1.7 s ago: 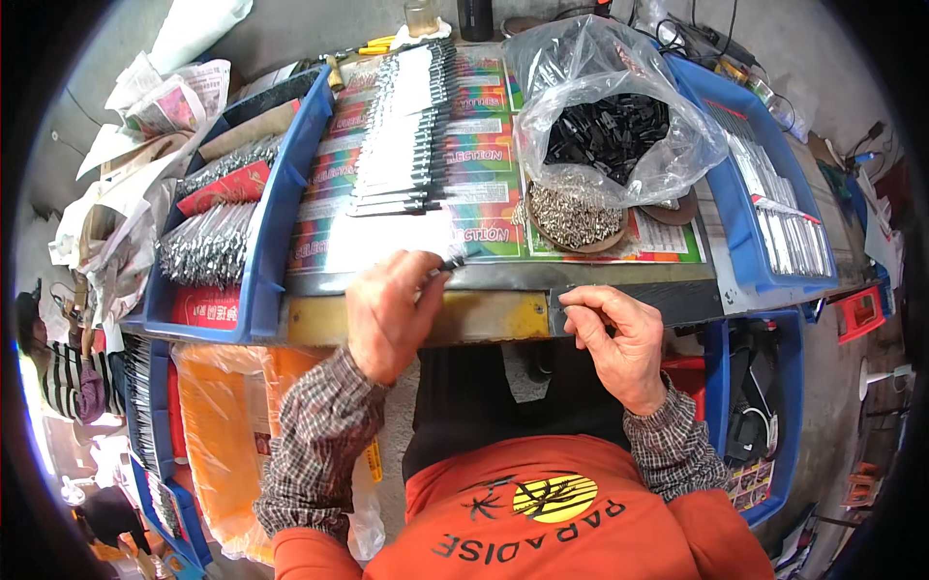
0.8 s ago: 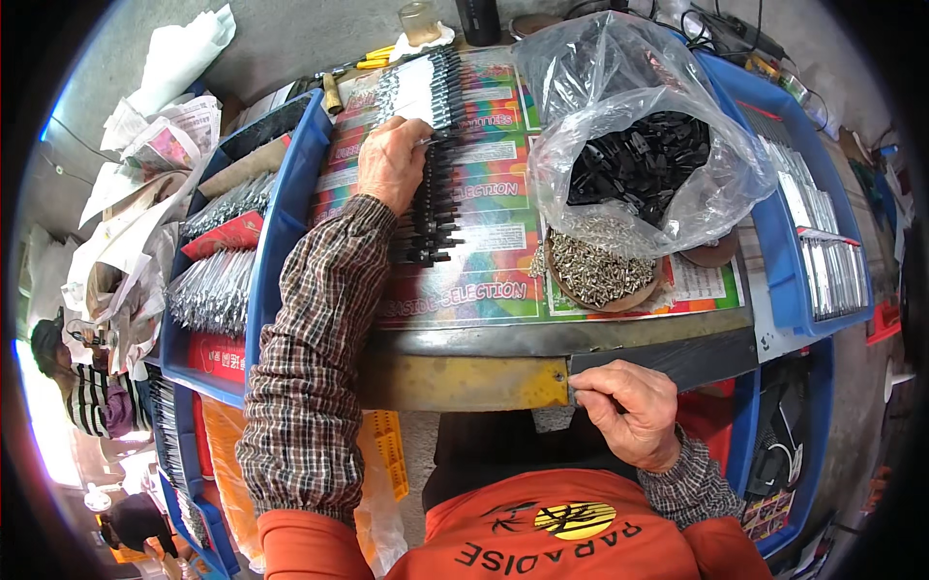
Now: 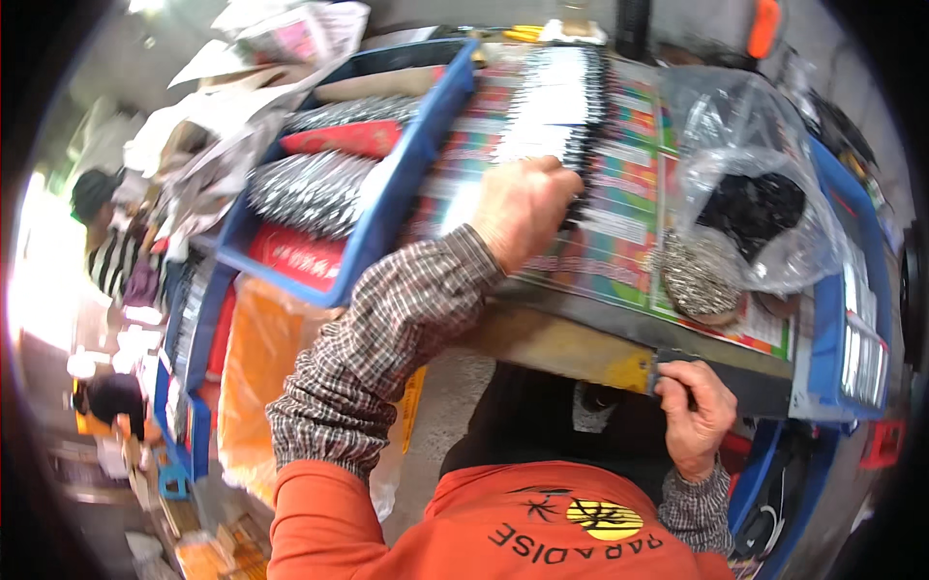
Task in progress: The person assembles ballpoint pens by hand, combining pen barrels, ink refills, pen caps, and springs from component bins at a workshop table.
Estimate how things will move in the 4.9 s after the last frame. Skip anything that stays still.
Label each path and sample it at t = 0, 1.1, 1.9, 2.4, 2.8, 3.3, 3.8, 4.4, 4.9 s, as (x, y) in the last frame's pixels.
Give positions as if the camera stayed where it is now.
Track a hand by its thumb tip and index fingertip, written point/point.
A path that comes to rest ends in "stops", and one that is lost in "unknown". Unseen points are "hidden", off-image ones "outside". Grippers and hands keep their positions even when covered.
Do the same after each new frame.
slim metal pen barrel with dark tip: hidden hidden (285, 147) (475, 235) (489, 253) (498, 255) (508, 256) (485, 264) (485, 264)
slim silver pen barrel: hidden hidden hidden hidden hidden (515, 256) (542, 272) (567, 315) (635, 380)
silver metal pen shaft: hidden hidden hidden hidden hidden hidden hidden (859, 367) (734, 390)
left hand: (556, 199)/(569, 190) (273, 160)/(277, 155) (264, 152)/(264, 152) (439, 240)/(444, 237) (458, 250)/(457, 255) (489, 263)/(492, 260) (513, 288)/(528, 276) (554, 326)/(555, 325) (623, 399)/(631, 380)
right hand: (662, 377)/(664, 368) (675, 370)/(674, 366) (671, 371)/(672, 362) (665, 368)/(666, 361) (718, 397)/(723, 390) (854, 368)/(856, 366) (837, 347)/(841, 352) (851, 360)/(855, 356) (721, 404)/(724, 394)

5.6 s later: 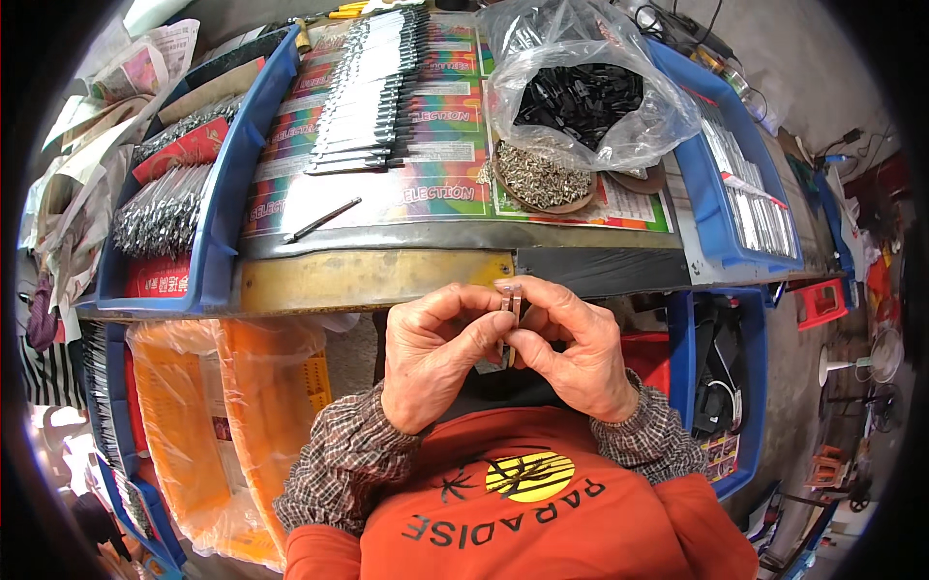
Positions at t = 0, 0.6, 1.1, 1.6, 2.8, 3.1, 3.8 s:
slim silver pen barrel: (505, 310) (506, 307) (505, 302) (518, 342) (472, 296) (476, 297) (486, 316)
silver metal pen shaft: (515, 322) (515, 316) (513, 313) (528, 341) (476, 300) (480, 301) (490, 321)
left hand: (503, 319)/(509, 306) (503, 319)/(510, 306) (503, 312)/(511, 302) (518, 359)/(523, 354) (472, 304)/(471, 292) (472, 306)/(474, 293) (478, 326)/(483, 309)
right hand: (511, 337)/(506, 281) (511, 337)/(502, 282) (508, 335)/(503, 275) (532, 342)/(521, 333) (586, 105)/(592, 95) (582, 100)/(588, 89) (551, 285)/(534, 262)

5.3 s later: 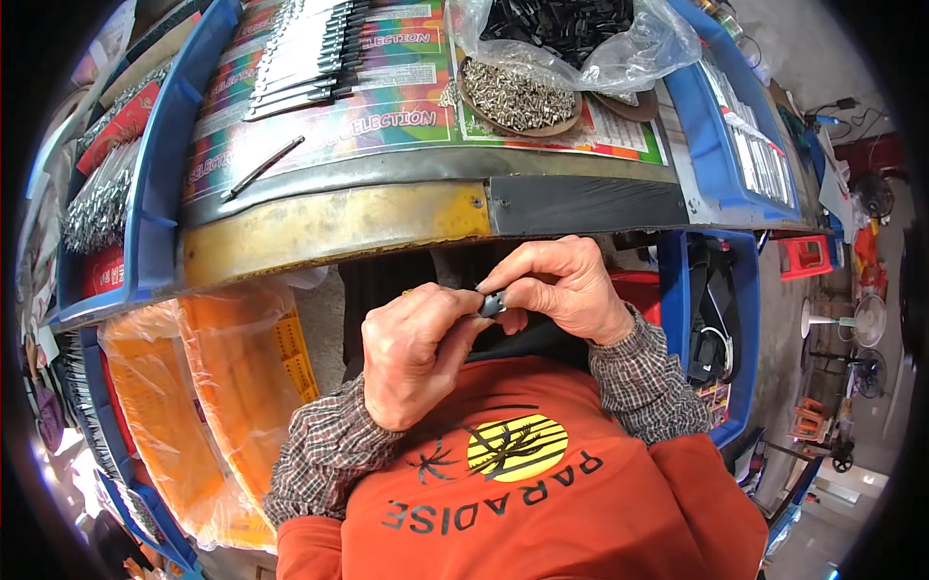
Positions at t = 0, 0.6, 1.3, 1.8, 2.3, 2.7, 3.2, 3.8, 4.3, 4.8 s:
slim silver pen barrel: (473, 312) (473, 327) hidden hidden (466, 287) (435, 274) (438, 276) (448, 283) hidden hidden
black plastic pen cap: (492, 304) (497, 317) (493, 325) (494, 317) (487, 278) (458, 263) (461, 265) (472, 273) (477, 284) (475, 282)
right hand: (505, 291)/(485, 286) (500, 326)/(494, 305) (496, 332)/(489, 316) (499, 323)/(491, 303) (545, 214)/(551, 190) (550, 149)/(552, 129) (544, 148)/(544, 133) (513, 230)/(518, 218) (492, 277)/(494, 267) (491, 286)/(488, 265)

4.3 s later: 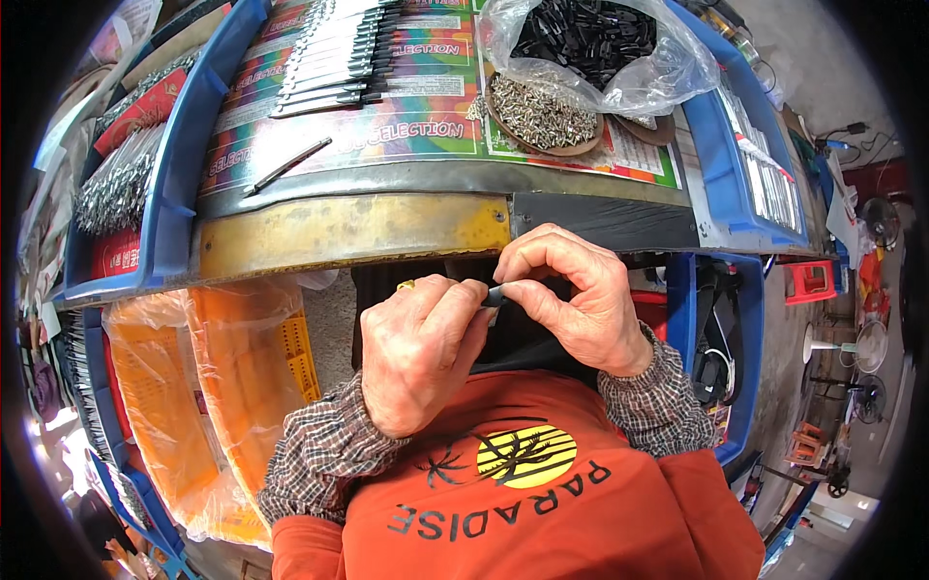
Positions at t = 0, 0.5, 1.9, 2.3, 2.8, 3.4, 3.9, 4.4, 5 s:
black plastic pen cap: (493, 296) (492, 293) (484, 268) (485, 267) (485, 267) (491, 272) (489, 282) (490, 286) (483, 279)
small metal spring: hidden hidden hidden hidden hidden (560, 153) (510, 272) hidden hidden
left hand: (480, 317)/(480, 295) (476, 313)/(480, 290) (455, 286)/(461, 266) (454, 287)/(459, 268) (461, 287)/(463, 265) (467, 288)/(468, 273) (471, 301)/(468, 282) (474, 308)/(477, 284) (468, 298)/(470, 277)
right hand: (509, 290)/(512, 280) (507, 298)/(506, 278) (569, 167)/(576, 143) (566, 168)/(568, 146) (565, 166)/(567, 149) (567, 154)/(570, 150) (522, 269)/(528, 257) (517, 300)/(513, 273) (508, 303)/(501, 273)

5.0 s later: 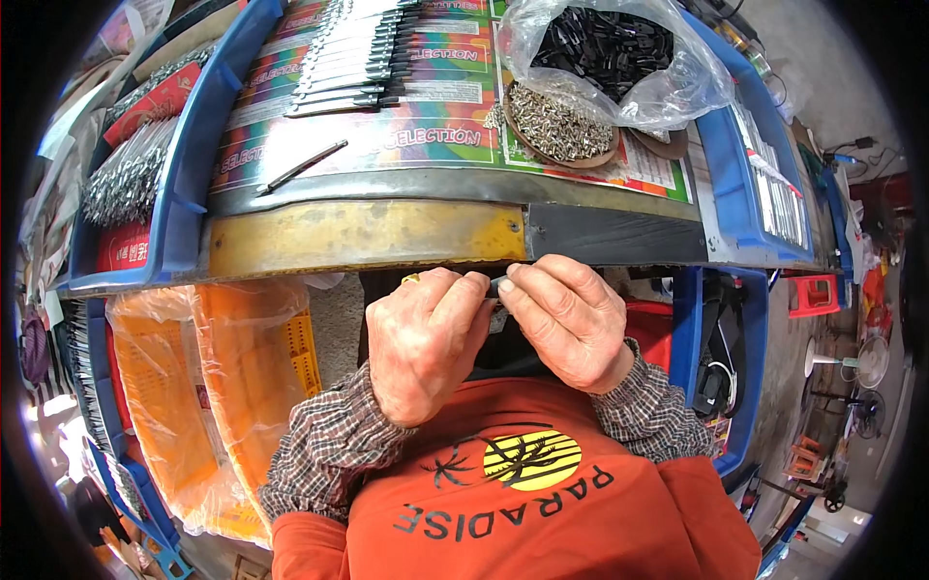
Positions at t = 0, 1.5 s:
right hand: (519, 312)/(513, 282) (519, 286)/(495, 279)

